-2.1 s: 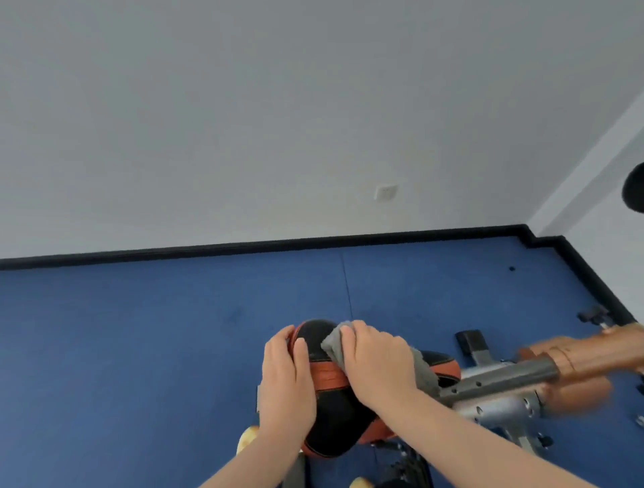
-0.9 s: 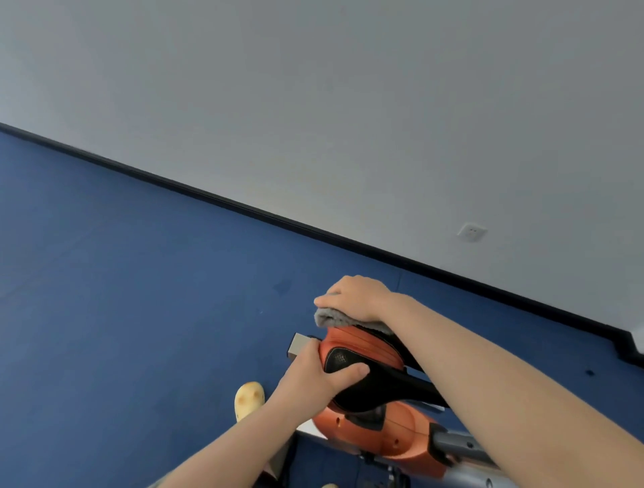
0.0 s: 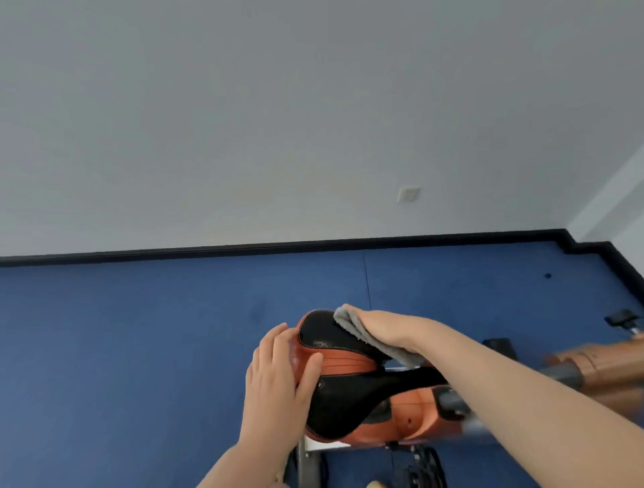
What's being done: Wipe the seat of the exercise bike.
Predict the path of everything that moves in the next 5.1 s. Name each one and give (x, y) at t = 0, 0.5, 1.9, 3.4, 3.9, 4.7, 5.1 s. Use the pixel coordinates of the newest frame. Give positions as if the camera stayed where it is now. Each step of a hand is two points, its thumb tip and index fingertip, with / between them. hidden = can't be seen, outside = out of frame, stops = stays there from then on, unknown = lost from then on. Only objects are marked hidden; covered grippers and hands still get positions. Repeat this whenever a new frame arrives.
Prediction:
grey cleaning cloth: (374, 339) (364, 334) (412, 343) (366, 375) (345, 358) (331, 331) (327, 348)
left hand: (317, 357)/(300, 327) (322, 313)/(329, 292) (347, 317)/(363, 323) (344, 315)/(363, 321) (338, 318)/(354, 326) (332, 305)/(348, 321) (346, 302)/(350, 319)
right hand: (343, 306)/(338, 327) (325, 284)/(328, 302) (397, 340)/(422, 329) (360, 379)/(385, 369) (321, 338)/(362, 339) (322, 326)/(350, 314) (303, 338)/(343, 347)

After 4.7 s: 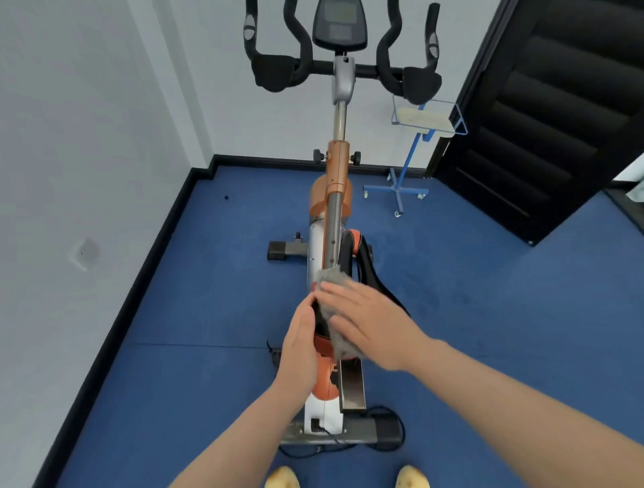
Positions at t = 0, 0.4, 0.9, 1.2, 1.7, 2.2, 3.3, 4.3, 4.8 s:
grey cleaning cloth: (337, 310) (353, 314) (378, 313) (352, 251) (330, 296) (361, 285) (397, 286) (634, 329) outside
left hand: (312, 304)/(328, 293) (310, 291)/(331, 287) (332, 287)/(335, 273) (329, 290)/(334, 275) (294, 282)/(315, 282) (322, 290)/(332, 285) (390, 283)/(386, 272) (643, 283)/outside outside
right hand: (334, 315)/(320, 291) (345, 336)/(348, 303) (363, 318)/(386, 283) (354, 246)/(362, 247) (324, 297)/(314, 291) (368, 278)/(378, 263) (398, 255)/(391, 239) outside outside

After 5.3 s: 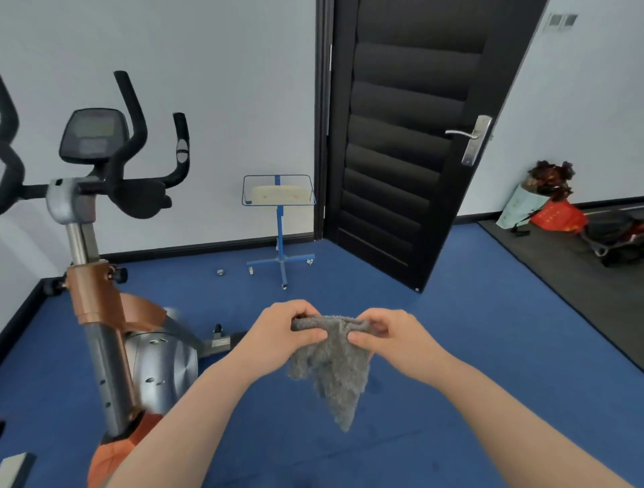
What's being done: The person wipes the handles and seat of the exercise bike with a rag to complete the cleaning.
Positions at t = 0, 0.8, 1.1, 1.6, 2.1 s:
grey cleaning cloth: (333, 362) (374, 225) (365, 205) (323, 179) (307, 163)
left hand: (327, 334)/(323, 329) (342, 226)/(345, 221) (334, 209)/(335, 207) (291, 182)/(293, 181) (279, 170)/(281, 170)
right hand: (347, 336)/(351, 339) (374, 215)/(377, 216) (364, 197)/(366, 199) (322, 173)/(326, 175) (305, 156)/(309, 161)

